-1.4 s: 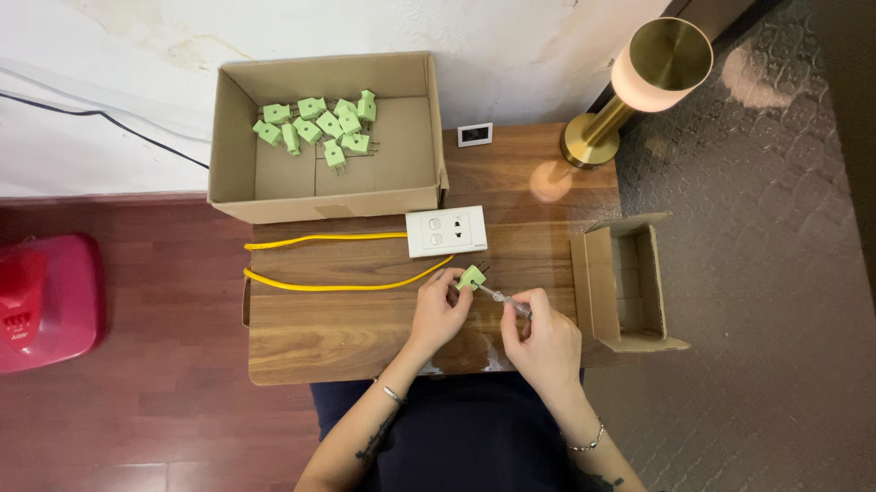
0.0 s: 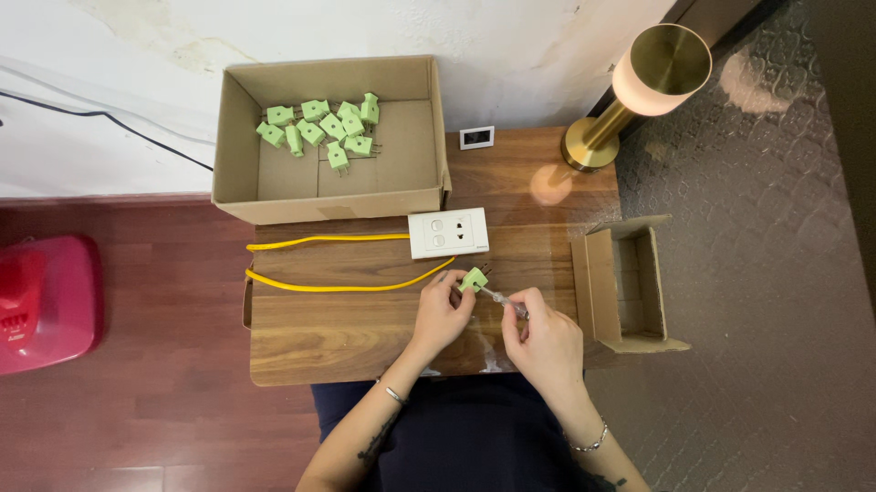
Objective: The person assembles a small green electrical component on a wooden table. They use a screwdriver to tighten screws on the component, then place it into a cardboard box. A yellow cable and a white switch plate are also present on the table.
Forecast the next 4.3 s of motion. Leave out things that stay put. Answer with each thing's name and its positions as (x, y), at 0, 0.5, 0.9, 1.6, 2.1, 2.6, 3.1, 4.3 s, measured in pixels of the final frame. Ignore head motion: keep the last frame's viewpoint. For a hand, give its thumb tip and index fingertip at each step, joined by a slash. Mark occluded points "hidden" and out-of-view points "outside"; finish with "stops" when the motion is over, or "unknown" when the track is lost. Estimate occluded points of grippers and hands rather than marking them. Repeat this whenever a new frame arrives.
light green electrical plug: (474, 280) (473, 280) (473, 281) (477, 280) (472, 281) (483, 288) (635, 290) hidden
clear-handled screwdriver: (506, 302) (506, 300) (506, 299) (519, 297) (529, 249) stops
left hand: (469, 291)/(471, 282) (467, 291)/(469, 281) (467, 291)/(470, 281) (471, 290)/(471, 281) (468, 294)/(467, 282) (480, 290)/(480, 287) (635, 309)/(634, 288) (630, 327)/(626, 322)
right hand: (509, 312)/(511, 306) (505, 307)/(511, 305) (505, 303)/(513, 302) (524, 304)/(528, 303) (533, 267)/(541, 267) (528, 264)/(534, 259) stops

